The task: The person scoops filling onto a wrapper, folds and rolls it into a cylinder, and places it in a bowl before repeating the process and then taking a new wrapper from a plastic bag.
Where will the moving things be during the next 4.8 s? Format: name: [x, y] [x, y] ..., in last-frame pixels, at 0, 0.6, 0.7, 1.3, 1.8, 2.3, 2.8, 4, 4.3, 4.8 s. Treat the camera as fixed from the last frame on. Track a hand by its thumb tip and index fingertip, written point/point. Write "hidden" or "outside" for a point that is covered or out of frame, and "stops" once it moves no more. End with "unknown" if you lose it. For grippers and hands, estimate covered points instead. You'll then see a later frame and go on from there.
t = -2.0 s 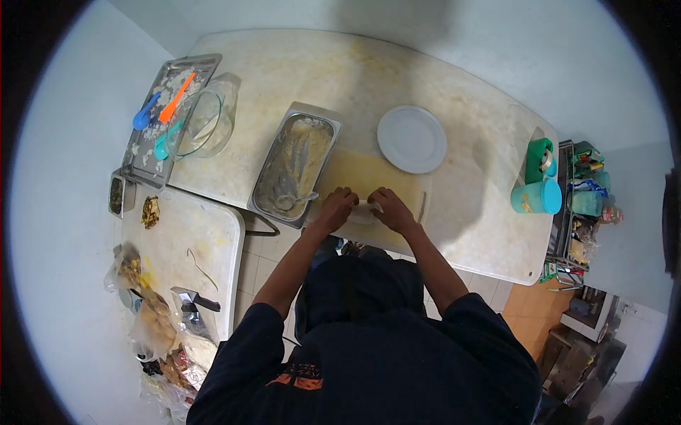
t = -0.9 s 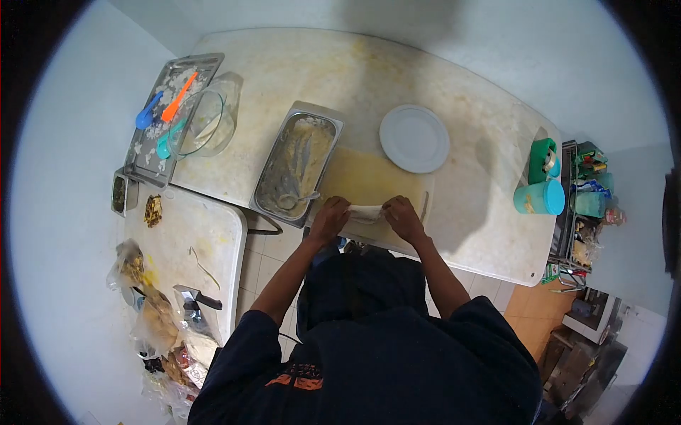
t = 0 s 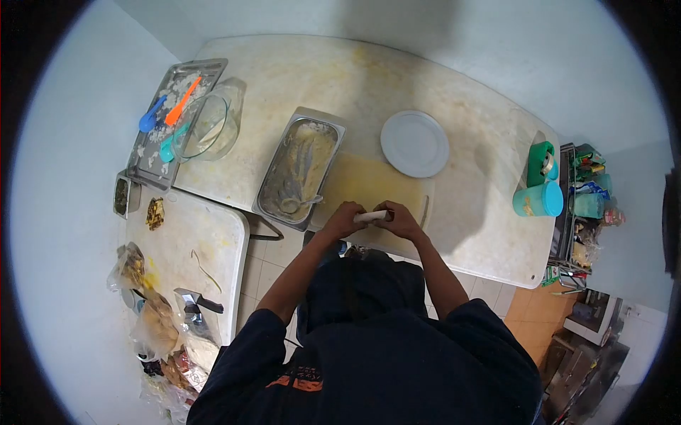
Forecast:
rolled white spring roll: [370, 216] [377, 206] [376, 201] [283, 163] [200, 131] [206, 126] [216, 131] stops
left hand: [365, 226]/[365, 215] [373, 207]/[371, 203] [374, 205]/[370, 199] [265, 165]/[269, 166] [185, 133]/[190, 134] [197, 124]/[196, 126] [207, 130]/[204, 133] [220, 141]/[215, 136] [196, 145]/[188, 133] [289, 186]/[283, 159]
right hand: [376, 222]/[376, 211] [385, 206]/[385, 198] [385, 200]/[384, 194] [294, 155]/[296, 151] [204, 121]/[210, 115] [210, 117]/[209, 115] [215, 126]/[216, 124] [223, 122]/[223, 122] [270, 151]/[270, 148] [288, 151]/[271, 160]

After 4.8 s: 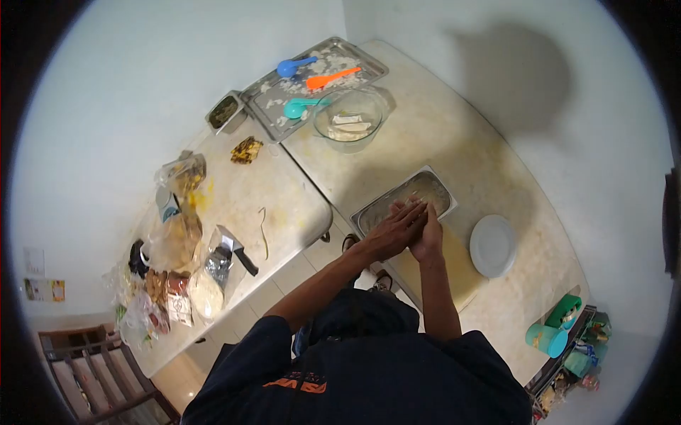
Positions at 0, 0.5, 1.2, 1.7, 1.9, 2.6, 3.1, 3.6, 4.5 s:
clear plastic bag of wrappers: [209, 285] [209, 285] [209, 285] [224, 285] [227, 285] [227, 287] [223, 287] [222, 287] [205, 291]
left hand: [414, 232]/[424, 210] [327, 245]/[327, 230] [194, 275]/[193, 273] [201, 297]/[190, 285] [202, 296]/[193, 284] [194, 292]/[192, 288] [193, 293]/[192, 289] [193, 293]/[192, 289] [182, 279]/[183, 278]
right hand: [426, 204]/[406, 199] [378, 227]/[373, 224] [229, 254]/[227, 254] [211, 278]/[216, 276] [218, 285]/[218, 280] [214, 279]/[215, 276] [205, 279]/[203, 275] [211, 281]/[208, 274] [201, 264]/[205, 264]

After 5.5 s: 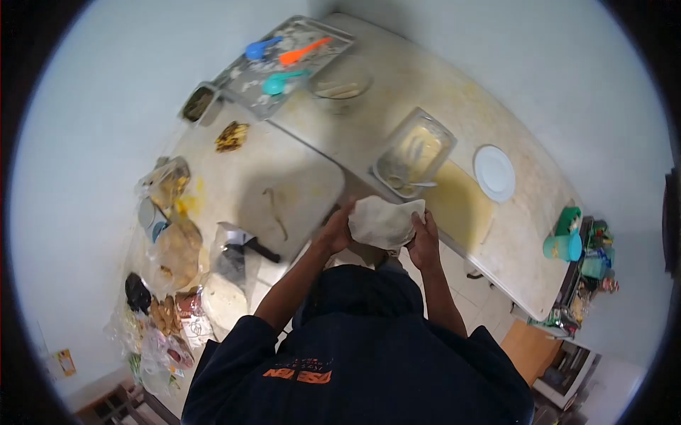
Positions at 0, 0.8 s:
round flat spring roll wrapper: [384, 222] [463, 202]
left hand: [356, 204]/[371, 206] [448, 219]/[438, 212]
right hand: [413, 215]/[412, 207] [477, 227]/[483, 219]

